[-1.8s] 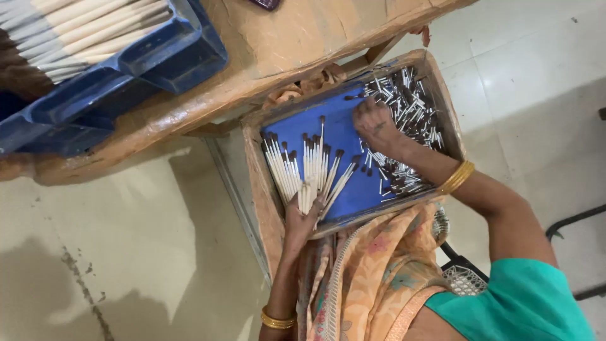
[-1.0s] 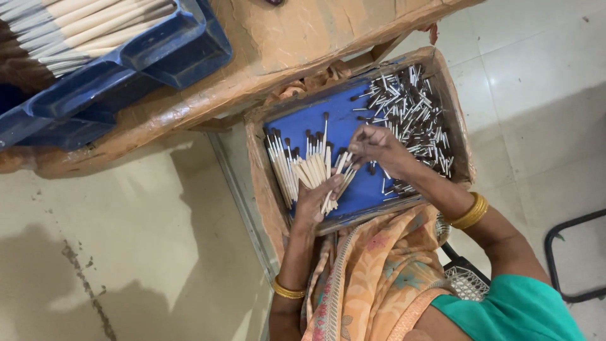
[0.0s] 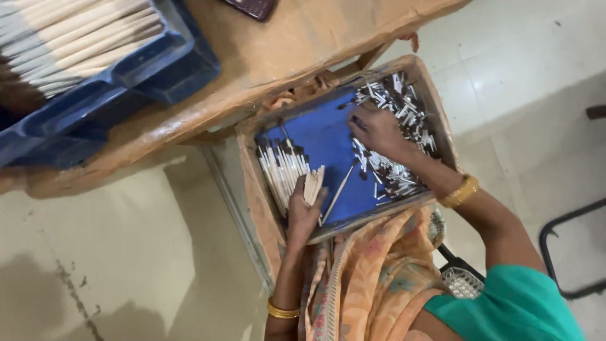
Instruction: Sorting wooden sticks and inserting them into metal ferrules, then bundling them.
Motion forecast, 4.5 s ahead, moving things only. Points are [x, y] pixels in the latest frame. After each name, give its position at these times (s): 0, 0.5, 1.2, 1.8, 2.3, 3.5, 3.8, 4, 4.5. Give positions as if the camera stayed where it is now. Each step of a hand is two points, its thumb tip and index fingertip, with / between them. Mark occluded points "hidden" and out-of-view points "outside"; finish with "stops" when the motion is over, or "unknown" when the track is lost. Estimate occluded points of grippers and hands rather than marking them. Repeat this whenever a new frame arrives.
bundle of wooden sticks: [312, 186] [310, 192] [296, 198] [308, 189] [305, 199] [303, 199] [301, 191] [306, 188] [321, 192]
wooden brush stick: hidden hidden hidden hidden hidden hidden [315, 192] [325, 192] [335, 175]
left hand: [325, 189]/[316, 176] [329, 188]/[332, 180] [309, 200]/[308, 194] [326, 186]/[330, 178] [318, 202]/[317, 197] [316, 200]/[315, 191] [319, 187]/[317, 180] [322, 181]/[328, 174] [323, 192]/[321, 182]
right hand: [350, 125]/[353, 120] [349, 151]/[349, 153] [352, 111]/[346, 102] [344, 150]/[344, 151] [355, 124]/[353, 112] [369, 108]/[363, 99] [352, 108]/[357, 102] [346, 140]/[344, 141] [342, 153]/[341, 157]

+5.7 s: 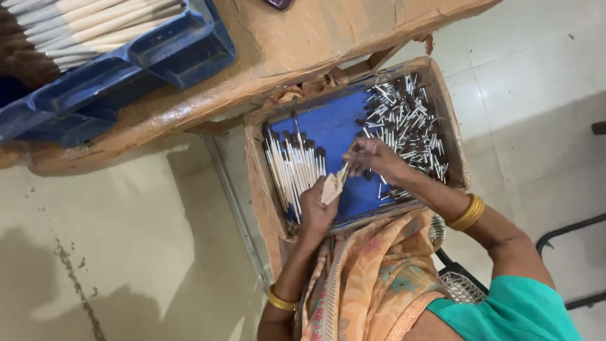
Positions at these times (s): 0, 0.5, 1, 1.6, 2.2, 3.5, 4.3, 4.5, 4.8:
bundle of wooden sticks: [330, 189] [304, 186] [313, 184] [305, 186] [321, 189] [325, 190] [316, 186] [317, 188] [321, 188]
left hand: [339, 188]/[337, 182] [317, 187]/[318, 176] [334, 183]/[336, 177] [319, 190]/[322, 188] [339, 187]/[337, 180] [338, 190]/[338, 181] [336, 184]/[336, 173] [335, 186]/[338, 179] [340, 190]/[341, 185]
right hand: [347, 155]/[348, 158] [382, 103]/[375, 97] [350, 156]/[349, 157] [371, 110]/[370, 100] [346, 158]/[346, 159] [348, 161]/[348, 163] [355, 140]/[354, 142] [359, 149]/[357, 152] [353, 160]/[353, 163]

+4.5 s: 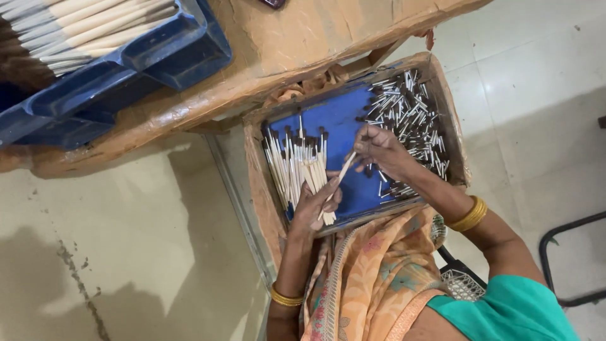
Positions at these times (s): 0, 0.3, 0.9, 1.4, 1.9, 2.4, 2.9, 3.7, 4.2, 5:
bundle of wooden sticks: [317, 183] [321, 183] [305, 180] [317, 177] [310, 189] [317, 175] [336, 183] [335, 181] [324, 183] [305, 189]
wooden brush stick: hidden hidden hidden [341, 174] [333, 187] hidden hidden hidden hidden hidden
left hand: [335, 181]/[338, 174] [341, 185]/[341, 180] [320, 180]/[322, 175] [338, 176]/[341, 169] [317, 195]/[309, 184] [336, 174]/[339, 165] [342, 182]/[342, 173] [337, 186]/[336, 179] [337, 176]/[343, 172] [316, 188]/[318, 187]
right hand: [359, 144]/[358, 146] [353, 155]/[353, 158] [365, 105]/[366, 97] [357, 143]/[359, 144] [384, 112]/[375, 98] [359, 123]/[363, 122] [354, 152]/[357, 150] [380, 114]/[372, 104] [362, 141]/[359, 142] [364, 125]/[371, 119]

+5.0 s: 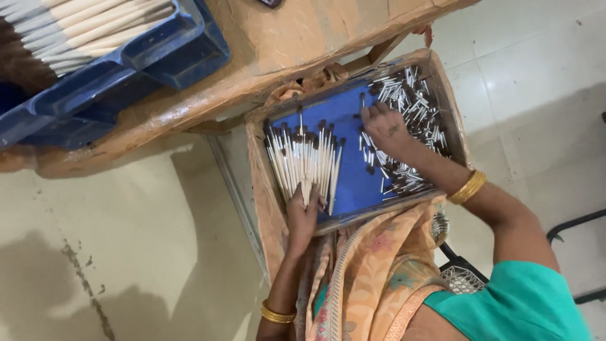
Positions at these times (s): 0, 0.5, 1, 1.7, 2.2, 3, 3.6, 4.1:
bundle of wooden sticks: [307, 189] [316, 184] [315, 184] [311, 183] [306, 182] [331, 191] [313, 188] [315, 188]
wooden brush stick: hidden hidden hidden hidden [324, 180] [339, 175] [344, 185] [344, 185]
left hand: [318, 188]/[321, 187] [329, 187]/[326, 176] [330, 183]/[336, 174] [317, 186]/[316, 173] [321, 179]/[326, 169] [330, 194]/[326, 179] [323, 190]/[326, 183] [329, 184]/[337, 175]
right hand: [365, 125]/[372, 119] [372, 124]/[360, 112] [358, 145]/[355, 148] [374, 119]/[356, 108] [349, 132]/[346, 133] [351, 166]/[356, 164] [371, 123]/[366, 116] [357, 144]/[354, 144]

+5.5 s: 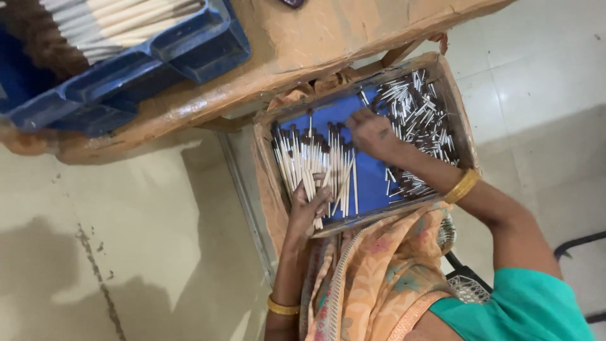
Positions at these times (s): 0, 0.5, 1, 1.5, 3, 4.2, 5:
bundle of wooden sticks: [311, 188] [324, 189] [316, 193] [326, 181] [332, 184] [319, 185] [328, 181]
wooden brush stick: hidden hidden hidden [340, 179] [348, 171] [340, 178] [353, 199]
left hand: [328, 188]/[325, 176] [340, 188]/[344, 179] [325, 195]/[325, 190] [337, 179]/[343, 171] [350, 180]/[350, 170] [320, 191]/[319, 182] [342, 185]/[344, 173]
right hand: [359, 131]/[353, 124] [359, 157]/[357, 157] [363, 121]/[361, 113] [361, 141]/[358, 143] [377, 150]/[371, 151] [374, 139]/[380, 143] [367, 151]/[364, 151]

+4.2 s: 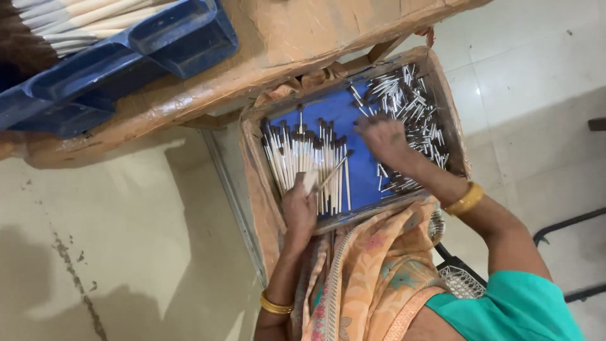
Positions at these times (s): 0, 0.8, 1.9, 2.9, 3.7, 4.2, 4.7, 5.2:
wooden brush stick: [330, 174] [346, 195] [346, 195] [346, 195] [346, 195] [346, 195] hidden hidden
wooden brush stick: hidden hidden hidden hidden hidden hidden [325, 190] [330, 172]
left hand: [311, 189]/[309, 179] [333, 181]/[334, 169] [329, 182]/[326, 171] [311, 190]/[314, 180] [328, 179]/[334, 173] [307, 187]/[309, 183] [324, 182]/[335, 183] [327, 180]/[326, 181]
right hand: [363, 135]/[369, 138] [357, 146]/[354, 146] [369, 133]/[364, 123] [347, 121]/[360, 121] [353, 144]/[351, 147] [342, 109]/[346, 98] [342, 151]/[340, 152] [334, 156]/[337, 158]

